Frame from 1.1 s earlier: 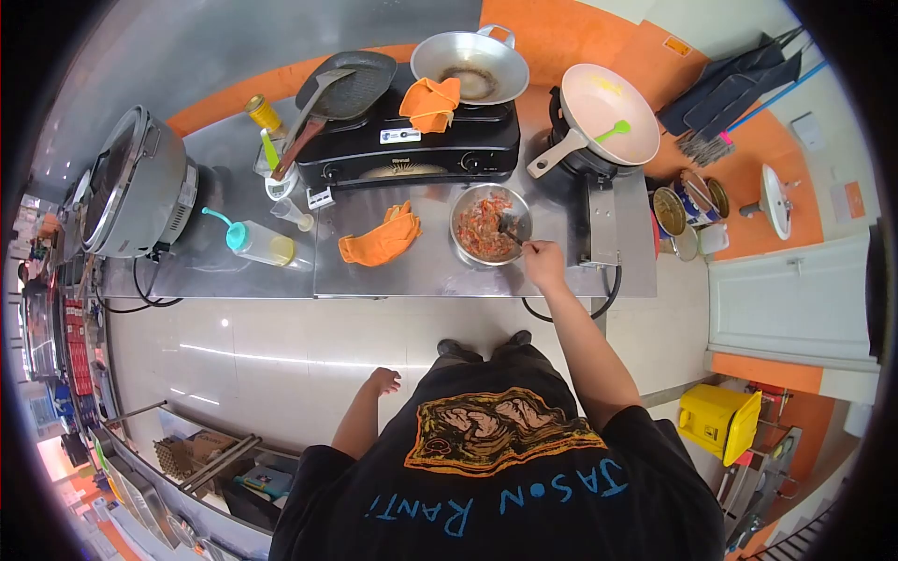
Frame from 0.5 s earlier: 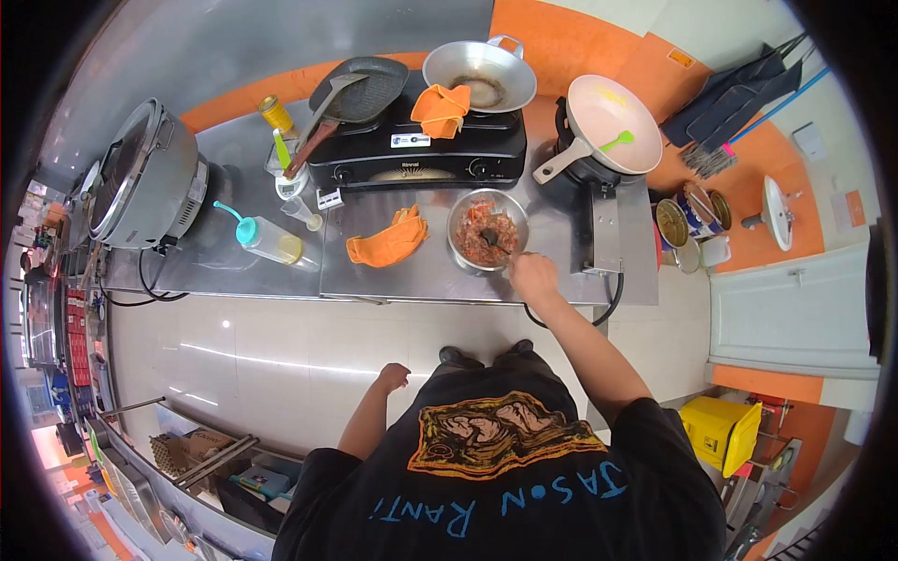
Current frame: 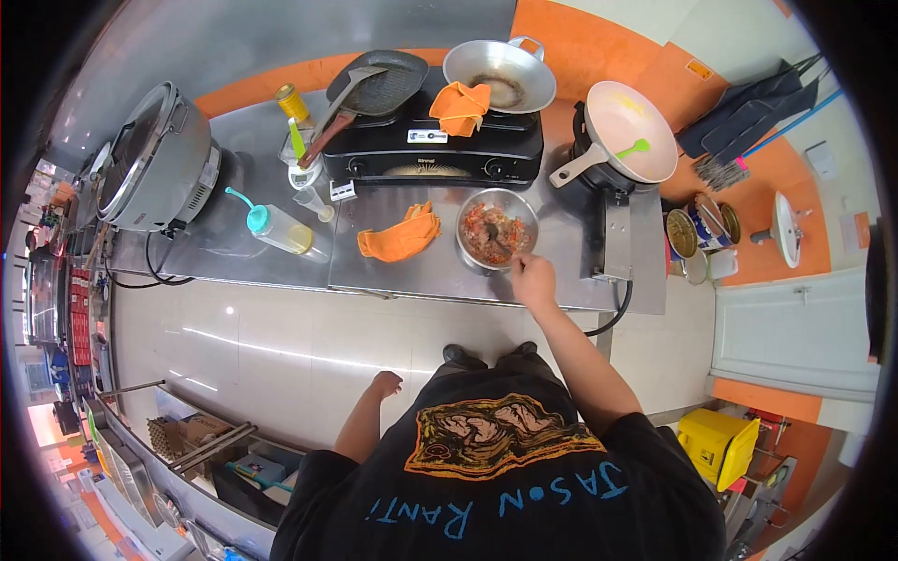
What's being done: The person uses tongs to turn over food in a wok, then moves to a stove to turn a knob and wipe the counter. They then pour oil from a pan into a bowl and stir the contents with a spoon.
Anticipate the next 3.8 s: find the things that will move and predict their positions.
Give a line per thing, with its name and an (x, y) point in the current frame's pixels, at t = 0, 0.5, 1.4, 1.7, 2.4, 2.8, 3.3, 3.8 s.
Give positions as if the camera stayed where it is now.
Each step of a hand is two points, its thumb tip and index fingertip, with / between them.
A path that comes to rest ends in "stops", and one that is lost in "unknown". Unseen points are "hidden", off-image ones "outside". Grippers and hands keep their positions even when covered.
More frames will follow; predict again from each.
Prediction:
metal spoon: (502, 243) (479, 249) (501, 241) (491, 243) (498, 235) (500, 236) (502, 242) (508, 230)
steel bowl of chopped chili relish: (497, 229) (497, 229) (497, 229) (497, 229) (480, 220) (500, 209) (511, 207) (517, 208)
left hand: (399, 383)/(401, 382) (403, 376)/(406, 377) (437, 325)/(442, 329) (467, 272)/(472, 274) (468, 263)/(474, 266) (462, 263)/(466, 267) stops
right hand: (515, 260)/(516, 264) (493, 264)/(498, 270) (515, 258)/(519, 265) (507, 268)/(513, 271) (516, 252)/(521, 255) (524, 243)/(527, 242) (525, 250)/(530, 251) (530, 243)/(535, 247)

